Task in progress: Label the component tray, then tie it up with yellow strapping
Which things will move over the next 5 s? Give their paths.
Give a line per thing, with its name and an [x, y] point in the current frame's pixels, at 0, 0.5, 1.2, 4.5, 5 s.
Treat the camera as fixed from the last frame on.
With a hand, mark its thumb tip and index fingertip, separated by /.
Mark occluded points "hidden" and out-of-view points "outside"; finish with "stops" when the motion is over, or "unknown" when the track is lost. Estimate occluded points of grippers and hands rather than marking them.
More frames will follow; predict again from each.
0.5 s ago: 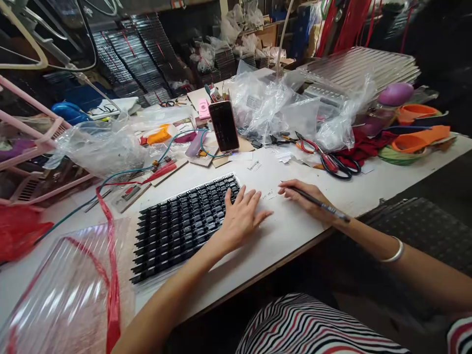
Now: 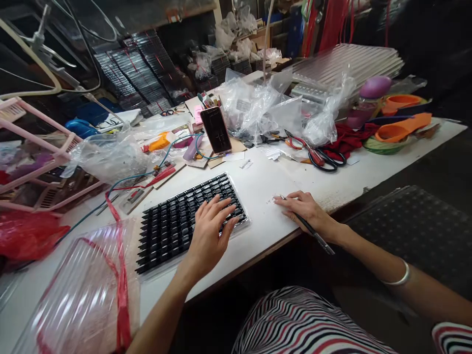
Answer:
black pen: [310, 229] [343, 184] [306, 198] hidden hidden
left hand: [236, 218]/[238, 209] [250, 242]/[254, 235] [291, 232]/[273, 208] outside outside
right hand: [286, 210]/[274, 201] [306, 182]/[297, 179] [280, 193]/[273, 190] unknown

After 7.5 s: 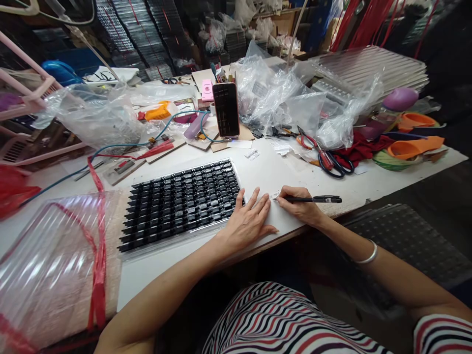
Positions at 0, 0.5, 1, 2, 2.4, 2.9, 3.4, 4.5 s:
black pen: [310, 199] [310, 199] [314, 193] [315, 193] [313, 193] [313, 193] [313, 195] [315, 189]

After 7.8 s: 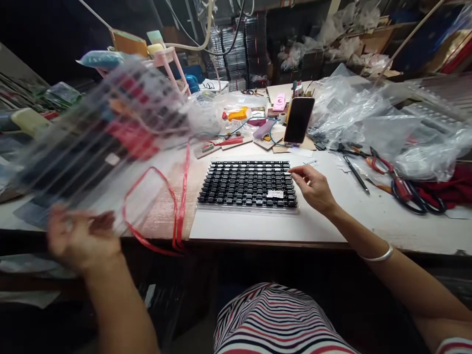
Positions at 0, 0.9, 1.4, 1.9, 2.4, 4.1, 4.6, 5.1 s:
tray of black components: [247, 185] [247, 185] [247, 185] [247, 182] [252, 187] [256, 186] [254, 195] [283, 220]
clear ribbed plastic lid: [111, 138] [244, 180] [246, 181] [248, 180] [252, 185] [254, 186] [252, 195] [282, 221]
left hand: [112, 201]/[96, 193] [186, 180]/[183, 168] [190, 182]/[187, 171] [206, 176]/[205, 175] [213, 178]/[212, 172] [216, 182]/[215, 177] [219, 184]/[220, 177] [240, 184]/[245, 183]
right hand: [292, 175]/[287, 174] [305, 178]/[295, 173] [293, 184]/[292, 171] [292, 183]/[292, 175] [292, 178]/[288, 169] unknown

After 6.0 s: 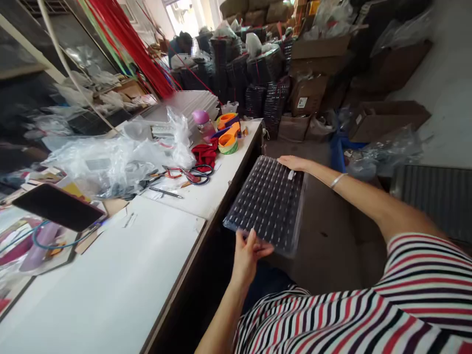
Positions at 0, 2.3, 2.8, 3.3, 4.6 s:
left hand: [255, 229]/[252, 233] outside outside outside outside

